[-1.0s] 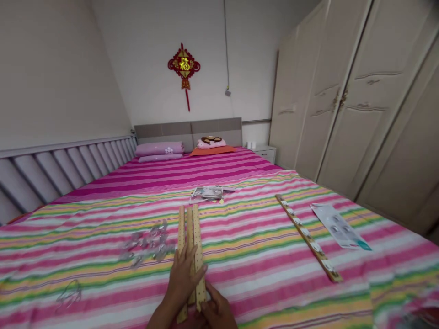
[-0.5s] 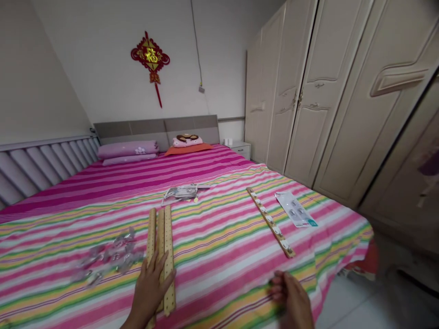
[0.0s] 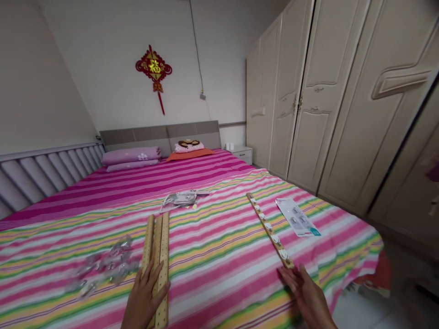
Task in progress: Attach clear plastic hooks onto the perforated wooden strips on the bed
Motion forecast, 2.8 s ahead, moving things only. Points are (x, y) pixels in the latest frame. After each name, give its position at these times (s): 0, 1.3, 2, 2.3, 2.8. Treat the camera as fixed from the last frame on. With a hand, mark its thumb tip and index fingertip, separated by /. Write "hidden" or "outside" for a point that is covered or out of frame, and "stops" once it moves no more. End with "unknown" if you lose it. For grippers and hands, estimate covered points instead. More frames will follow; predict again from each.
perforated wooden strip: (268, 228) (224, 234) (132, 244) (131, 241) (137, 243)
clear plastic hook with white backing: (284, 255) (233, 263) hidden hidden hidden
clear plastic hook with white backing: (275, 239) (227, 246) hidden hidden hidden
left hand: (164, 282)/(165, 263) (166, 285)/(162, 265) (125, 257)/(137, 266) (122, 255)/(129, 266) (127, 253)/(132, 264)
right hand: (291, 260)/(292, 265) (239, 266)/(238, 260) (130, 279)/(138, 267) (125, 277)/(134, 264) (132, 268)/(139, 261)

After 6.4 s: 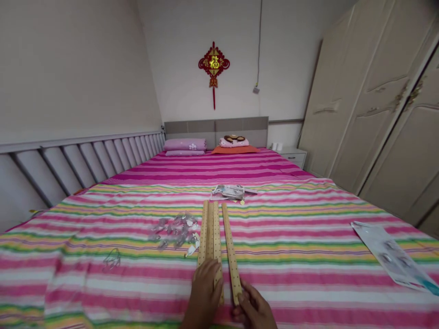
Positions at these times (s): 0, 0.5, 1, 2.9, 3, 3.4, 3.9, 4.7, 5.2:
clear plastic hook with white backing: hidden hidden hidden hidden hidden hidden hidden (191, 250) (210, 261)
left hand: (220, 279)/(222, 265) (221, 298)/(229, 279) (244, 302)/(237, 266) outside/(242, 314) outside/(248, 314) (198, 263)/(230, 298) (212, 255)/(223, 288) (188, 254)/(189, 256) (208, 264)/(205, 266)
right hand: (240, 290)/(239, 279) (236, 292)/(234, 279) (255, 304)/(250, 298) outside outside (385, 300)/(337, 328) (295, 261)/(295, 302) (260, 271)/(264, 304) (241, 283)/(244, 298)

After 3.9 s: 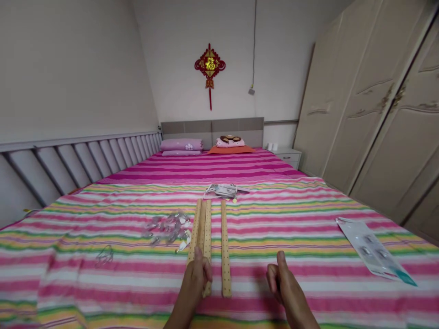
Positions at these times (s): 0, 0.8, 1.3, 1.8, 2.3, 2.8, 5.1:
clear plastic hook with white backing: hidden (182, 246) (199, 255) (227, 269) (228, 277) stops
left hand: (198, 248)/(208, 278) (179, 249)/(180, 252) (196, 258)/(194, 260) (225, 278)/(226, 278) (213, 279)/(220, 275) (213, 286)/(226, 275) (180, 234)/(180, 243)
right hand: (276, 253)/(274, 290) (244, 262)/(247, 294) (225, 274)/(229, 288) (230, 267)/(231, 275) (231, 270)/(234, 280) (231, 270)/(234, 279) (230, 261)/(240, 277)

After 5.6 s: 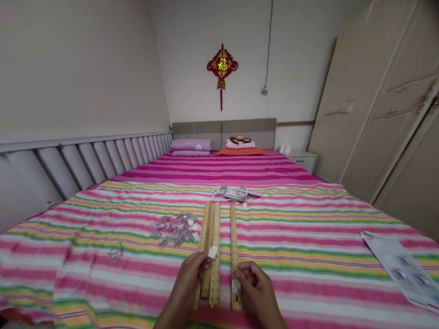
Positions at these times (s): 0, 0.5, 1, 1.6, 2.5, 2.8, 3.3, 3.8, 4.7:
clear plastic hook with white backing: (213, 253) (234, 272) (241, 267) (237, 264) (235, 263) (235, 263) (237, 269) (237, 267) (235, 264)
left hand: (209, 249)/(207, 257) (229, 270)/(229, 277) (235, 264)/(232, 274) (235, 259)/(235, 263) (230, 262)/(235, 263) (231, 263)/(237, 262) (232, 274)/(240, 261) (231, 273)/(240, 262) (193, 235)/(195, 236)
right hand: (236, 270)/(239, 272) (241, 271)/(238, 262) (247, 268)/(245, 273) (240, 258)/(241, 264) (237, 257)/(241, 266) (237, 257)/(242, 265) (235, 255)/(243, 266) (236, 253)/(243, 266) (238, 252)/(242, 266)

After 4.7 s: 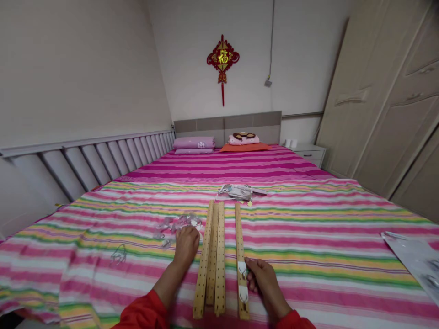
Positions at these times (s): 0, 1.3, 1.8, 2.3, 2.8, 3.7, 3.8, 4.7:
clear plastic hook with white backing: hidden (195, 227) (188, 231) (195, 245) (189, 248) (214, 252) (218, 257) (242, 248)
left hand: (196, 236)/(199, 237) (197, 228)/(196, 216) (185, 227)/(185, 222) (192, 235)/(190, 229) (178, 235)/(176, 231) (213, 245)/(209, 247) (220, 248)/(215, 250) (243, 244)/(237, 245)
right hand: (245, 254)/(249, 269) (245, 254)/(250, 269) (246, 256)/(251, 269) (201, 247)/(206, 250) (196, 253)/(198, 254) (214, 258)/(214, 245) (217, 260)/(219, 250) (243, 247)/(246, 250)

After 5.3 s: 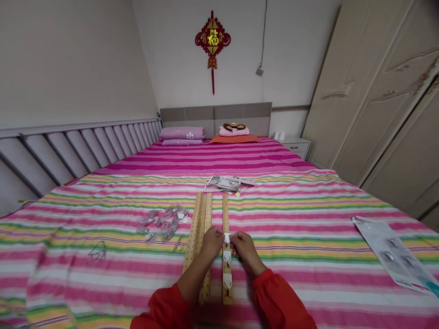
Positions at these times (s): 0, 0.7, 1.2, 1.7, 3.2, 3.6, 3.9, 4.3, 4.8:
clear plastic hook with white backing: hidden hidden hidden hidden hidden (214, 222) (222, 225) (227, 222) (228, 222)
left hand: (224, 238)/(224, 235) (221, 238)/(225, 237) (221, 238)/(224, 239) (222, 243)/(226, 244) unknown
right hand: (229, 234)/(232, 241) (227, 233)/(232, 242) (228, 233)/(233, 243) (226, 233)/(233, 243) (232, 228)/(234, 241) (227, 231)/(231, 229) (224, 229)/(227, 227) (231, 223)/(230, 228) (231, 222)/(230, 227)

